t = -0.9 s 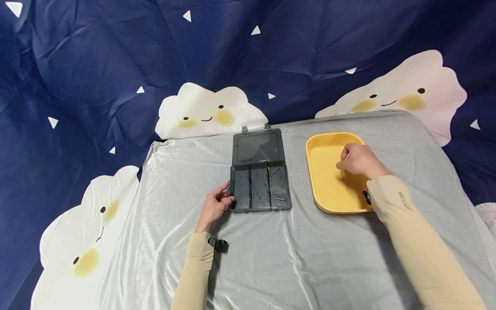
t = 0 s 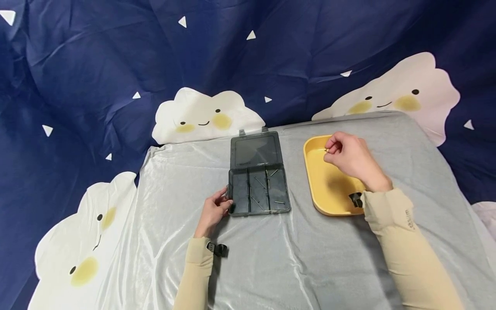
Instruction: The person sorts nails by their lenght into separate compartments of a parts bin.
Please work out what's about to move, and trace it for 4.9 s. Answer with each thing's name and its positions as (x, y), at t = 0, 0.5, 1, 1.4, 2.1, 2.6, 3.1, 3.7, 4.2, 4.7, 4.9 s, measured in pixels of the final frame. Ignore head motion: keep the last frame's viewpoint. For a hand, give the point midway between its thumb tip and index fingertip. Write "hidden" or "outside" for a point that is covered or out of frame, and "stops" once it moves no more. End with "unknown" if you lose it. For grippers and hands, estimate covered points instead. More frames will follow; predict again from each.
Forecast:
small metal nail: (326, 151) (307, 150) (290, 160) (282, 172) (280, 183) (280, 185) (280, 191) stops
left hand: (236, 194) (236, 194) (236, 193) (236, 194) (236, 193) (236, 194) (236, 194) (236, 193) (229, 179) (229, 168) (232, 167)
right hand: (333, 153) (314, 150) (295, 162) (287, 173) (285, 182) (285, 183) (289, 173) (290, 167) (291, 160) (291, 156) unknown

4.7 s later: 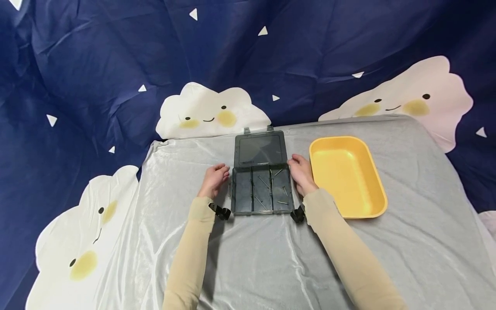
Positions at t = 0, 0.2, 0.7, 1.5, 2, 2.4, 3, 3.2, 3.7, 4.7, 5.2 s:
dark plastic parts bin with hinged lid: (262, 173) (262, 173) (261, 173) (261, 172) (261, 170) (261, 169) (261, 169) (261, 169) (261, 171) (262, 183) (262, 187)
left hand: (233, 166) (236, 165) (240, 165) (239, 166) (239, 164) (239, 162) (240, 160) (240, 159) (237, 153) (236, 154) (240, 173)

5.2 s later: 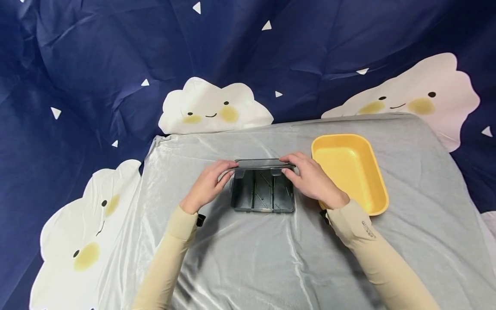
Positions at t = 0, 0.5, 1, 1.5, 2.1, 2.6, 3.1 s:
left hand: (242, 169) (245, 182) (247, 194) (247, 201) (250, 205) stops
right hand: (287, 164) (287, 180) (287, 195) (286, 202) (286, 205) (286, 207) (283, 209)

